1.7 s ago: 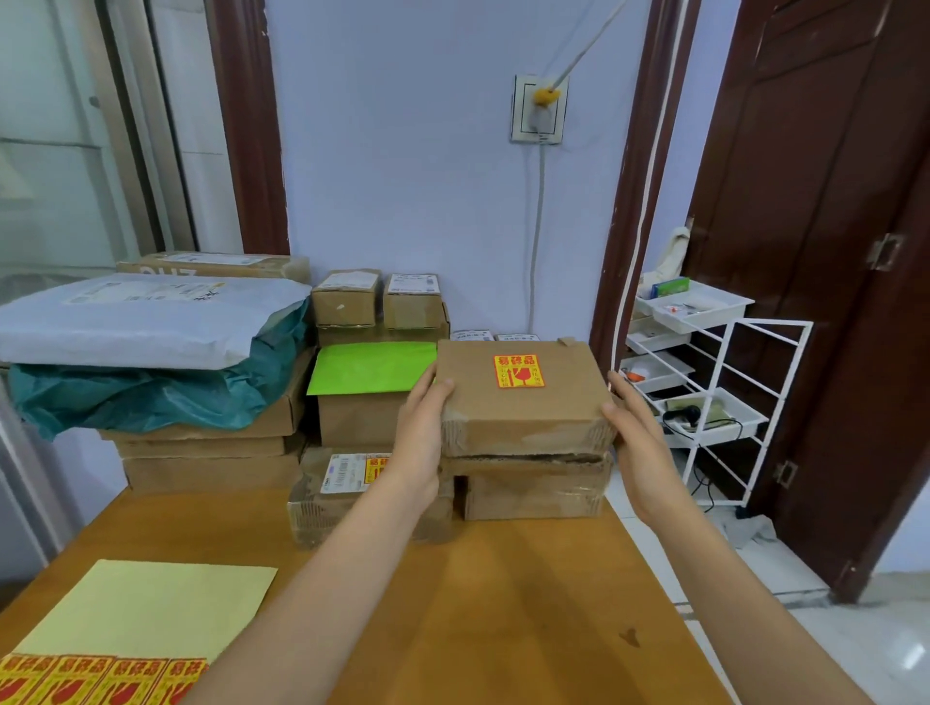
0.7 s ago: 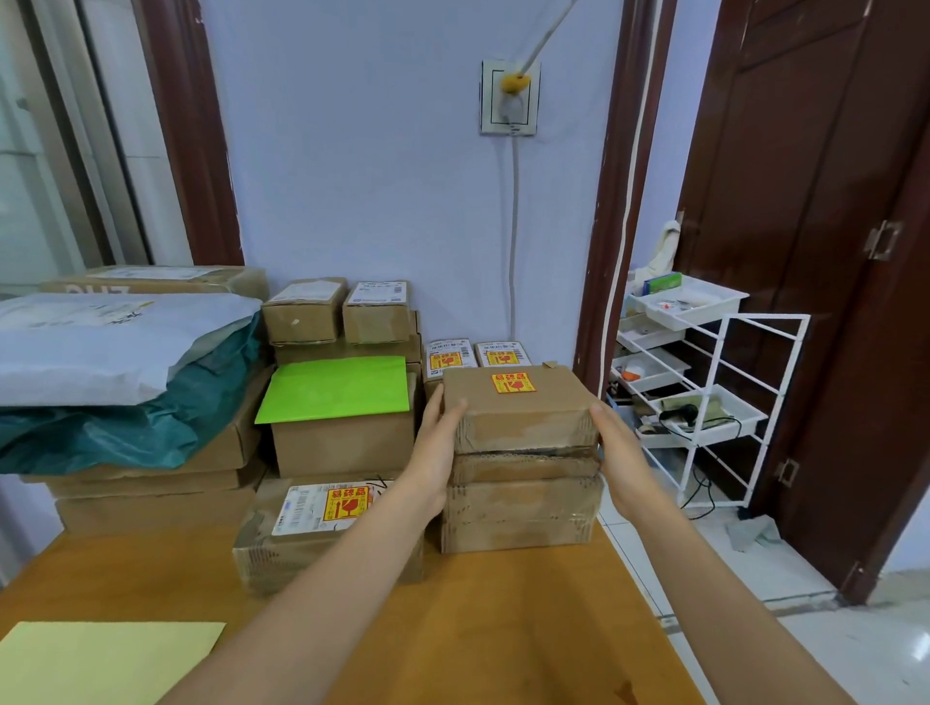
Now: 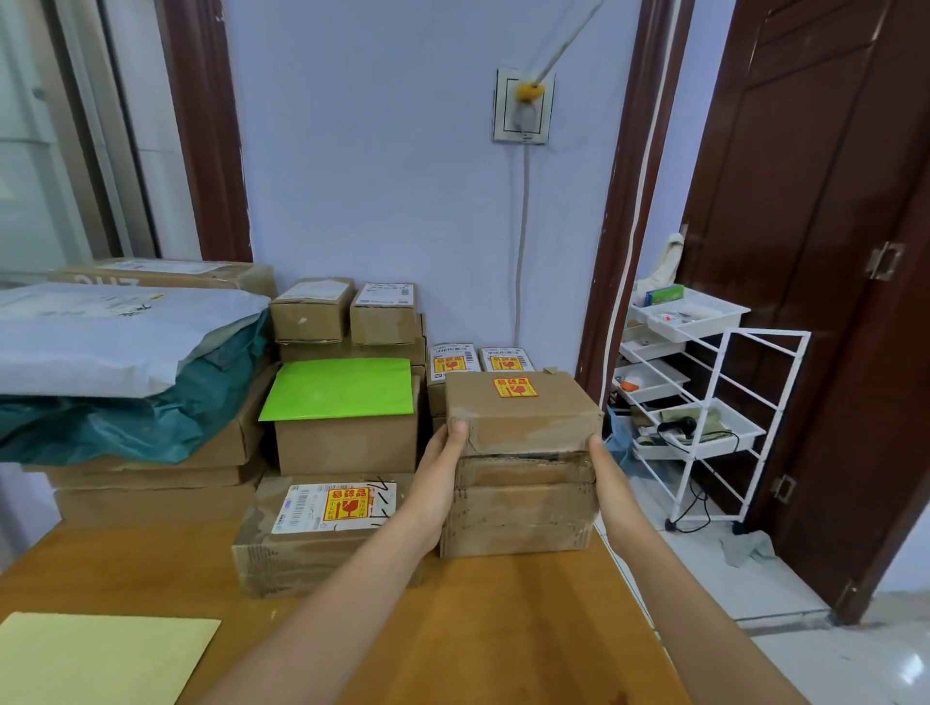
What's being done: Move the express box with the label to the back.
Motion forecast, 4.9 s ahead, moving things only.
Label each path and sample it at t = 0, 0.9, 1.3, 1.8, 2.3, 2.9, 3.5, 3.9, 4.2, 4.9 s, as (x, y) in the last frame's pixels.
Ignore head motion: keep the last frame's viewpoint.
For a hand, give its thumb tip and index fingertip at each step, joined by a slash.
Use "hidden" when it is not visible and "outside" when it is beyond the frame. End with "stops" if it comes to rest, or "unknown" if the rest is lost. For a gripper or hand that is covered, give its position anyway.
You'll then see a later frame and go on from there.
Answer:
taped box with marked shipping label: (323, 533) (323, 533) (324, 537) (330, 534) (337, 558) (339, 580) (351, 522) (415, 427) (475, 360) (533, 324)
left hand: (462, 417)/(459, 418) (372, 479)/(385, 481) (270, 513)/(283, 500) (258, 518)/(255, 495) (263, 548)/(254, 514) (262, 574)/(263, 554) (244, 523)/(256, 503) (300, 404)/(308, 412) (372, 327)/(373, 340) (454, 294)/(477, 299)
right hand: (593, 430)/(579, 432) (577, 499)/(598, 483) (556, 502)/(602, 474) (447, 548)/(445, 527) (430, 540)/(426, 527) (430, 553)/(427, 537) (445, 501)/(456, 482) (530, 401)/(536, 381) (583, 338)/(564, 329) (612, 307)/(595, 294)

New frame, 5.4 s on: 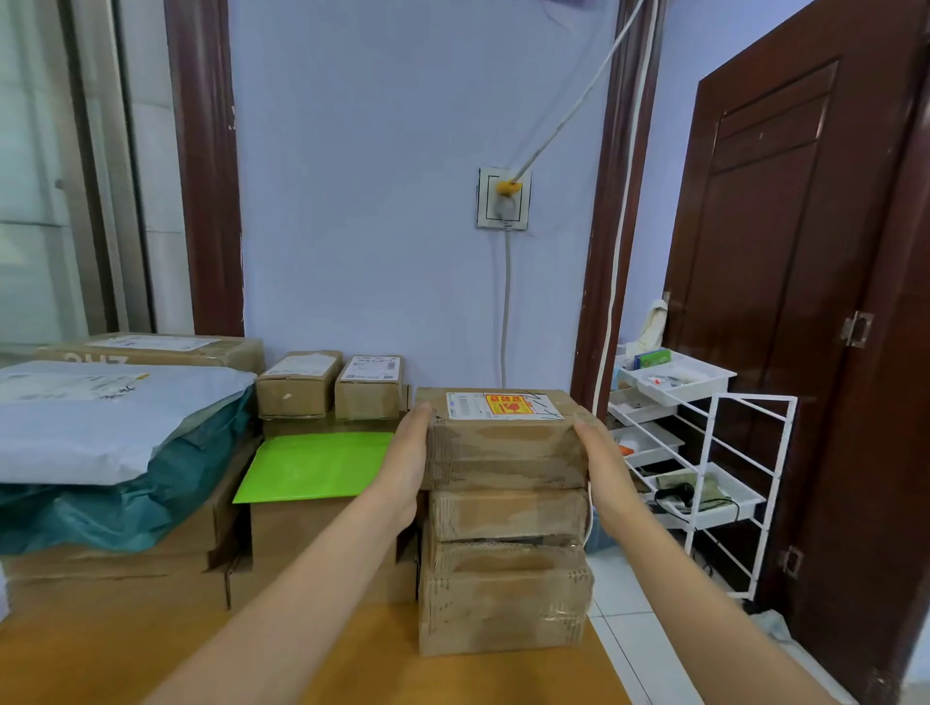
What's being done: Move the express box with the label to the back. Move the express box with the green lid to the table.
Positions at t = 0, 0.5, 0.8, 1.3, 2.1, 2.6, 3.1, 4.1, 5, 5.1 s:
green mailer envelope (lid): (315, 467) (315, 467) (315, 467) (315, 467) (315, 467) (315, 467) (311, 470) (280, 525) (293, 694) (306, 672)
small cardboard box with white label: (298, 528) (298, 528) (298, 528) (298, 528) (298, 528) (298, 528) (308, 532) (276, 617) outside outside
left hand: (428, 401)/(443, 408) (435, 398)/(449, 408) (436, 399)/(444, 411) (426, 434)/(429, 436) (327, 643)/(333, 642) (280, 521)/(246, 494) (279, 489)/(235, 481) (227, 574)/(223, 568) outside outside
right hand: (573, 417)/(559, 405) (587, 420)/(568, 410) (587, 422)/(572, 415) (583, 444)/(576, 441) (445, 645)/(423, 645) (366, 534)/(373, 503) (362, 503)/(416, 466) (361, 580)/(389, 524) outside outside

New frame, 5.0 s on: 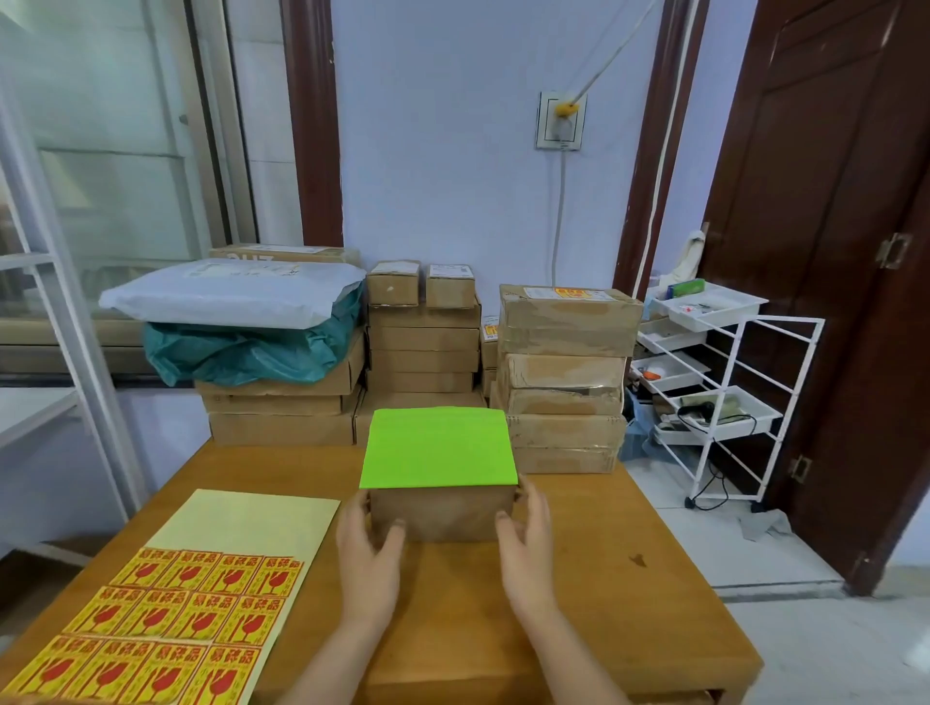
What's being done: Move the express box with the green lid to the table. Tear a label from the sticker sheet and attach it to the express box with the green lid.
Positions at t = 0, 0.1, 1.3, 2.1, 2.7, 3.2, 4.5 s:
left hand: (398, 512)/(378, 484) (395, 519)/(376, 484) (326, 514)/(332, 489) (254, 555)/(273, 520) (259, 546)/(276, 524) (258, 558)/(282, 529) (269, 581)/(286, 532)
right hand: (501, 515)/(511, 475) (498, 523)/(513, 487) (456, 555)/(447, 560) (303, 552)/(305, 525) (301, 553)/(289, 547) (301, 553)/(283, 523) (309, 548)/(301, 526)

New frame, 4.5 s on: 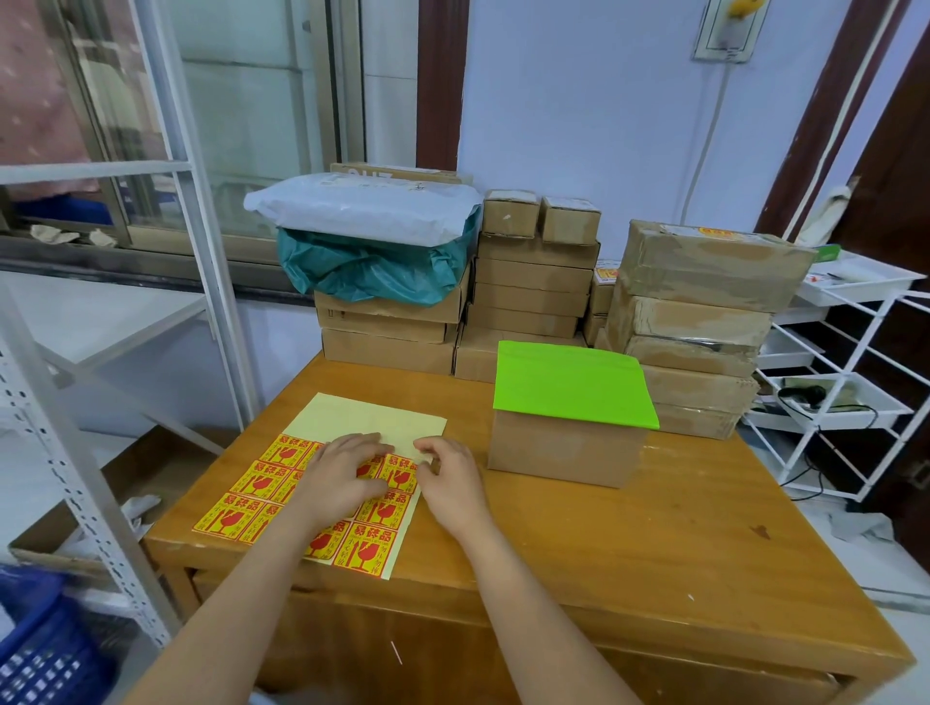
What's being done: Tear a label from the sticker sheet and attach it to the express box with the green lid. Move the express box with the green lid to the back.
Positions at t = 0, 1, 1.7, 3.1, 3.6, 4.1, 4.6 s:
green mailer envelope (lid): (573, 382) (573, 382) (573, 382) (573, 382) (573, 382) (573, 382) (545, 344)
small cardboard box with white label: (567, 442) (567, 442) (567, 442) (567, 442) (567, 442) (567, 442) (545, 396)
yellow and red fragile sticker: (403, 472) (409, 455) (488, 408) (563, 371) (565, 371) (565, 376) hidden
left hand: (387, 484)/(397, 444) (386, 478)/(393, 446) (484, 391)/(472, 404) (560, 374)/(539, 350) (565, 360)/(536, 347) (467, 369)/(470, 365) (491, 393)/(481, 370)
right hand: (421, 461)/(412, 440) (420, 461)/(405, 442) (515, 429)/(510, 416) (567, 374)/(575, 356) (574, 363)/(587, 344) (657, 407)/(648, 386) (616, 396)/(602, 389)

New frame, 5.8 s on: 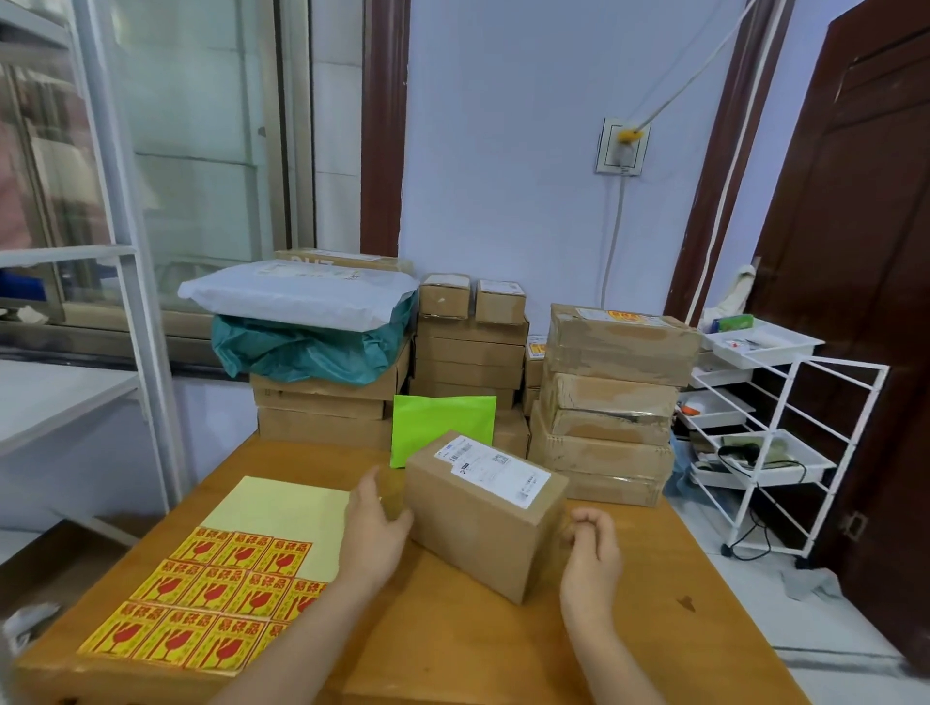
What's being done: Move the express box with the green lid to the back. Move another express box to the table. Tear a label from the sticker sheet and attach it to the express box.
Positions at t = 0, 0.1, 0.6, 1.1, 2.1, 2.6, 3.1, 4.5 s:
left hand: (409, 513)/(380, 471) (406, 508)/(386, 482) (452, 510)/(446, 486) (421, 491)/(424, 473) (265, 541)/(287, 522) (267, 542)/(289, 524) (268, 548)/(281, 540) (273, 554)/(280, 512)
right hand: (582, 527)/(567, 516) (583, 513)/(572, 493) (548, 526)/(529, 512) (558, 507)/(540, 498) (313, 544)/(313, 521) (313, 547)/(298, 536) (303, 555)/(281, 543) (314, 550)/(289, 530)

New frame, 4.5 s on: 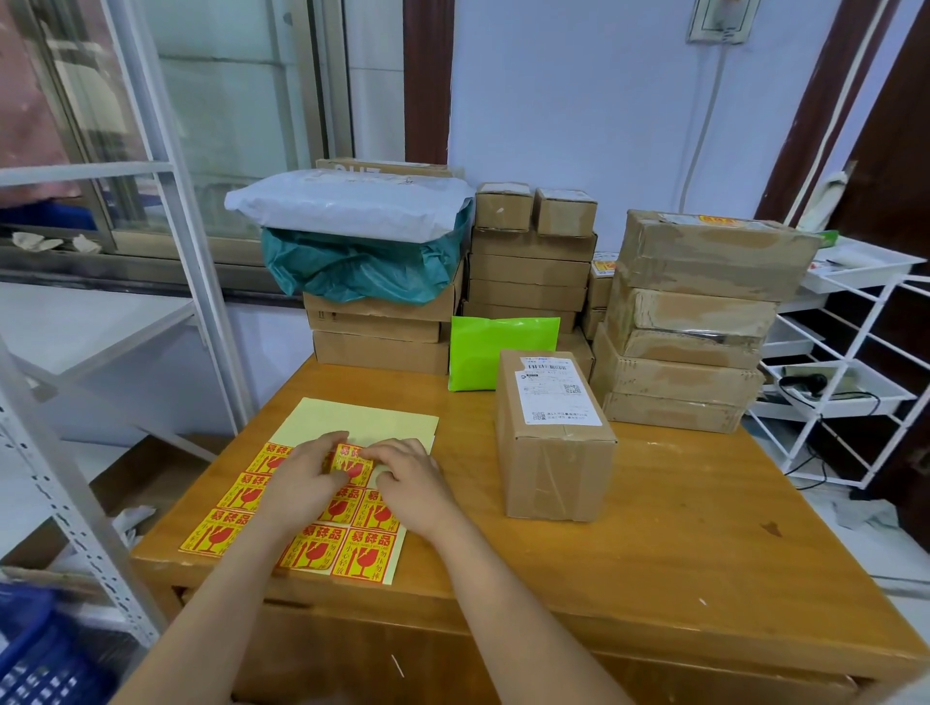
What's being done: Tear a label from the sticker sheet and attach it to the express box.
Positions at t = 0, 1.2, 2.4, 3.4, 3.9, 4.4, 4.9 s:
yellow and red fragile sticker: (352, 465) (368, 453) (502, 349) (551, 385) stops
left hand: (345, 468)/(347, 429) (347, 471)/(349, 430) (484, 337)/(486, 357) (532, 371)/(524, 389) (530, 385)/(524, 391) (531, 389)/(525, 390) (536, 395)/(525, 394)
right hand: (385, 465)/(359, 446) (392, 474)/(375, 438) (529, 344)/(515, 314) (557, 372)/(567, 392) (557, 385)/(565, 394) (558, 387)/(574, 394) (555, 390)/(573, 399)

